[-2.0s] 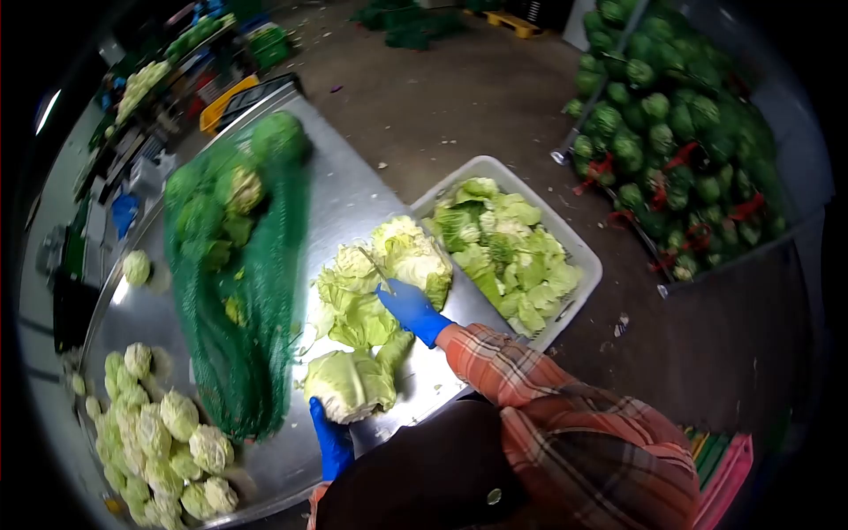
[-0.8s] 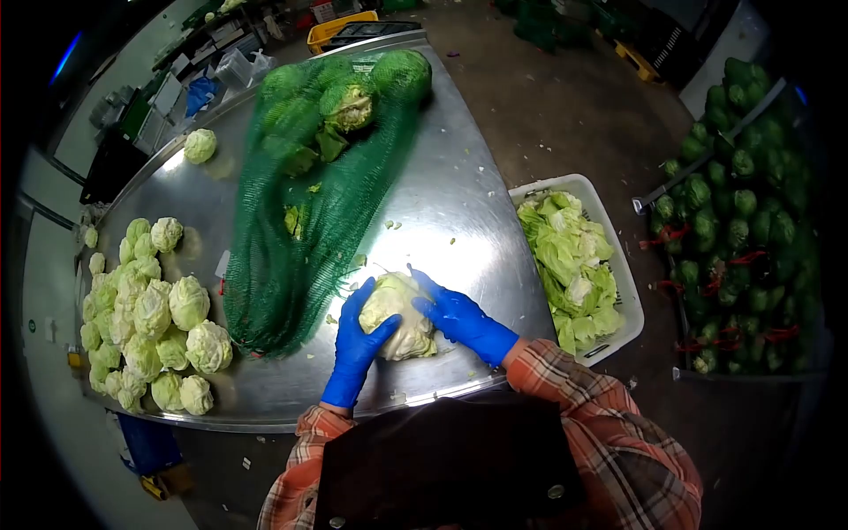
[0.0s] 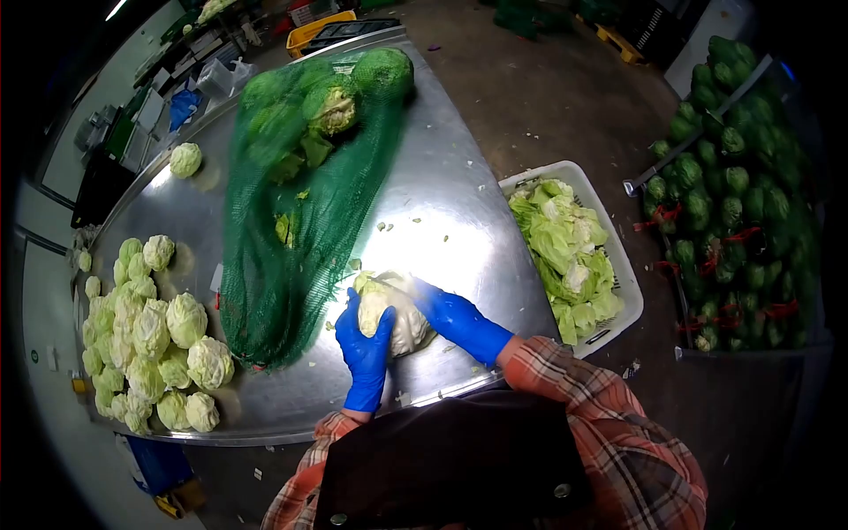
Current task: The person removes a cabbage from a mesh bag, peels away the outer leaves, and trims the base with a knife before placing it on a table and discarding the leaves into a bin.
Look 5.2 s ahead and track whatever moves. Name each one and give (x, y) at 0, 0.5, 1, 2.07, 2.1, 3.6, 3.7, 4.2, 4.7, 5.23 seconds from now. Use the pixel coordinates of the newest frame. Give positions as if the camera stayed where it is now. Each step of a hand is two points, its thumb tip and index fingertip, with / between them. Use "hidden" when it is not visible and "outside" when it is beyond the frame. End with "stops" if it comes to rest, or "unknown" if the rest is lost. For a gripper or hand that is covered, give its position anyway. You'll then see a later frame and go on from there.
pale green cabbage head: (395, 314) (356, 350) (372, 332) (371, 364) (380, 362) (386, 335) (389, 333) (386, 309) (391, 297) (395, 309)
curved knife with wooden handle: (395, 288) (418, 264) (366, 324) hidden hidden (406, 309) (409, 298) (408, 284) (403, 255) (420, 263)
small bunch of green cabbage leaves: hidden (408, 302) (410, 288) (521, 215) (521, 214) (562, 232) stops
left hand: (393, 316)/(353, 293) (344, 369)/(322, 342) (399, 347)/(328, 319) (377, 370)/(333, 338) (387, 370)/(339, 337) (352, 339)/(348, 319) (363, 345)/(343, 317) (385, 318)/(344, 288) (383, 290)/(352, 273) (388, 323)/(358, 291)
right hand: (418, 299)/(416, 277) (419, 288)/(427, 265) (385, 333)/(379, 291) (450, 267)/(471, 217) (437, 286)/(453, 232) (414, 337)/(410, 306) (417, 329)/(413, 301) (407, 299)/(406, 271) (421, 271)/(413, 263) (421, 272)/(422, 276)

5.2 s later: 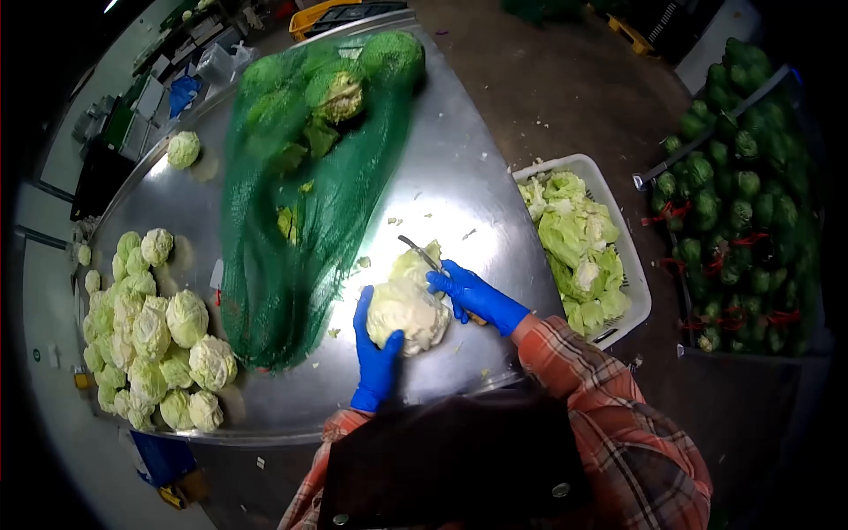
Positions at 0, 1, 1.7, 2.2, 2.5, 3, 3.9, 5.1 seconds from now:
pale green cabbage head: (407, 315) (381, 334) (393, 338) (352, 361) (373, 359) (375, 345) (392, 344) (317, 409)
curved knife with wooden handle: (432, 264) hidden (397, 287) (437, 262) (428, 272) (408, 297) (403, 320) (389, 346)
bunch of green and white cabbage leaves: (419, 261) (419, 261) (419, 261) (420, 322) (428, 410) stops
left hand: (399, 331)/(367, 295) (403, 348)/(338, 324) (414, 357)/(349, 325) (352, 365)/(318, 336) (359, 360)/(339, 337) (334, 343)/(381, 343) (406, 374)/(353, 316) (330, 390)/(320, 360)
right hand: (434, 275)/(433, 277) (392, 313)/(395, 296) (402, 312)/(403, 293) (430, 289)/(442, 264) (388, 349)/(384, 303) (406, 330)/(408, 315) (410, 345)/(413, 308) (383, 379)/(366, 349)

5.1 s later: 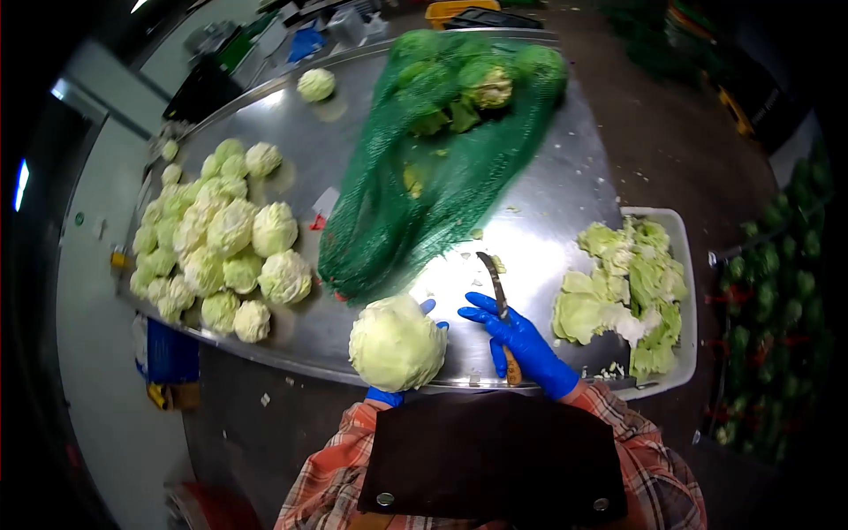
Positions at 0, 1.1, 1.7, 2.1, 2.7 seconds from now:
pale green cabbage head: (396, 343) (447, 326) (449, 317) (471, 314) (430, 343)
curved knife with wooden handle: (500, 299) (467, 299) (456, 303) (485, 253) hidden
left hand: (421, 328)/(417, 299) (465, 347)/(410, 301) (472, 326)/(414, 295) (492, 340)/(434, 300) (404, 345)/(408, 321)
right hand: (487, 325)/(473, 299) (475, 323)/(470, 295) (468, 314)/(471, 281) (492, 274)/(488, 261) (503, 285)/(503, 278)

